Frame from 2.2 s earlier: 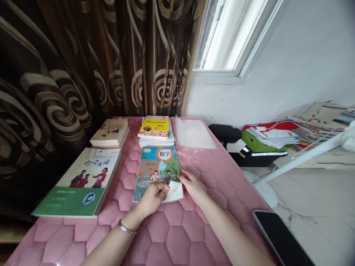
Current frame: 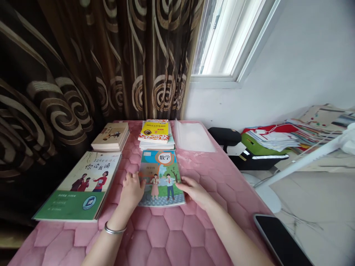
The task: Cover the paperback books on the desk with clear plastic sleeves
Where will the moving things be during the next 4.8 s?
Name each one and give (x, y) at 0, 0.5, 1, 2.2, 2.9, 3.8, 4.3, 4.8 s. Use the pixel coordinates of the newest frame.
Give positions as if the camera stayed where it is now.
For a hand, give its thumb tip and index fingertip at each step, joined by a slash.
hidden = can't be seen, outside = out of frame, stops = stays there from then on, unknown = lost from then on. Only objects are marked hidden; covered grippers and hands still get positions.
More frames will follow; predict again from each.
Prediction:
blue math textbook: (159, 177) (160, 172) (162, 169) (163, 177) (165, 179) (166, 176) (168, 163) (164, 167)
left hand: (144, 179)/(141, 174) (143, 172)/(143, 170) unknown
right hand: (175, 184)/(174, 181) (183, 179)/(182, 183) (186, 175)/(191, 179) (154, 180)/(152, 169) (179, 173)/(183, 173) (184, 167)/(186, 173) (189, 169)/(185, 167) (187, 167)/(186, 173)

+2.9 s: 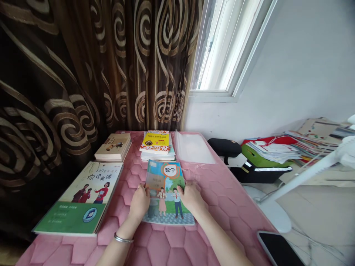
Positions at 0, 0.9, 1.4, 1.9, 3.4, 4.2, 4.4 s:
blue math textbook: (166, 191) (168, 187) (169, 175) (166, 178) (91, 197) stops
left hand: (147, 187)/(147, 187) (151, 183)/(151, 181) (146, 184)/(149, 181) (145, 178)/(146, 177) (68, 193)/(69, 192) (70, 191)/(70, 195) (70, 192)/(70, 195)
right hand: (180, 185)/(184, 185) (185, 178)/(187, 185) (189, 181)/(186, 178) (187, 179)/(186, 184) (110, 192)/(113, 188) (110, 194)/(115, 184) (110, 193)/(116, 184)

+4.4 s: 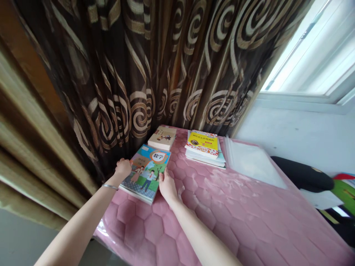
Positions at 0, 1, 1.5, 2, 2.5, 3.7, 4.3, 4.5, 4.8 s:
clear plastic book sleeve: (254, 163) (254, 163) (254, 163) (255, 157) (258, 163) (235, 207) (210, 199) (206, 197) (220, 202)
left hand: (131, 162)/(129, 165) (185, 187)/(188, 180) (198, 188)/(197, 181) (199, 188)/(198, 181) (199, 187)/(199, 182) (205, 189)/(200, 183) (178, 178)/(180, 178) (176, 176)/(176, 174) (174, 176)/(173, 171)
right hand: (162, 174)/(165, 168) (198, 189)/(191, 188) (229, 181)/(224, 185) (242, 168)/(241, 163) (259, 184)/(254, 182) (261, 196)/(245, 192) (243, 197)/(243, 193) (246, 202)/(250, 197) (265, 208)/(278, 222)

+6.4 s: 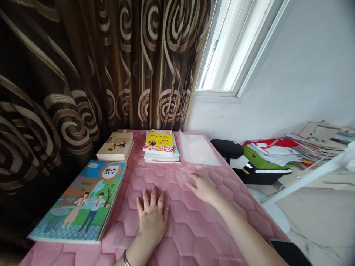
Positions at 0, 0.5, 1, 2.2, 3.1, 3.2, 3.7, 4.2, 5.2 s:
yellow paperback with orange patterned borders: (159, 140) (158, 141) (158, 141) (178, 173) (202, 203) (203, 205) stops
left hand: (164, 207)/(162, 192) (169, 207)/(163, 193) (170, 207)/(163, 192) (165, 207)/(162, 193) (173, 209)/(173, 195) (180, 215)/(177, 198) (188, 263)/(182, 203) (183, 253)/(182, 207) outside/(182, 210)
right hand: (186, 183)/(185, 176) (169, 147)/(170, 149) (166, 146)/(167, 148) (193, 179)/(189, 175) (211, 189)/(211, 197) (212, 190)/(212, 198) (213, 189)/(215, 198) (214, 189)/(214, 197) (213, 189)/(212, 196)

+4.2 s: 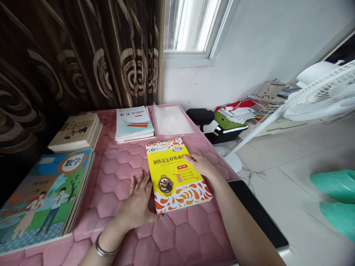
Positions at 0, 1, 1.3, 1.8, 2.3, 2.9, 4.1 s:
clear plastic book sleeve: (141, 174) (141, 174) (141, 174) (141, 174) (141, 174) (144, 182) (127, 163)
left hand: (158, 216)/(156, 179) (163, 225)/(156, 182) (164, 224)/(156, 180) (168, 217)/(158, 177) (167, 216)/(157, 177) (113, 181)/(102, 173) (114, 133)/(118, 134)

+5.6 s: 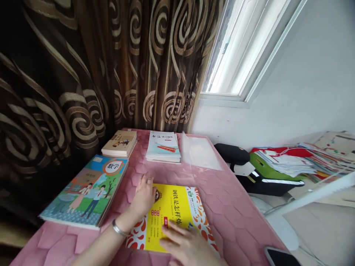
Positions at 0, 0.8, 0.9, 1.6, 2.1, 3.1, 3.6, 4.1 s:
left hand: (153, 185)/(154, 177) (140, 194)/(142, 184) (140, 194)/(142, 184) (141, 194)/(142, 184) (147, 210)/(149, 196) (145, 191)/(142, 194) (135, 176)/(136, 176) unknown
right hand: (168, 250)/(160, 236) (190, 199)/(184, 190) (189, 203)/(184, 192) (182, 257)/(164, 226) (184, 248)/(169, 231) (157, 206)/(147, 194) (152, 208)/(148, 191) (155, 208)/(149, 190)

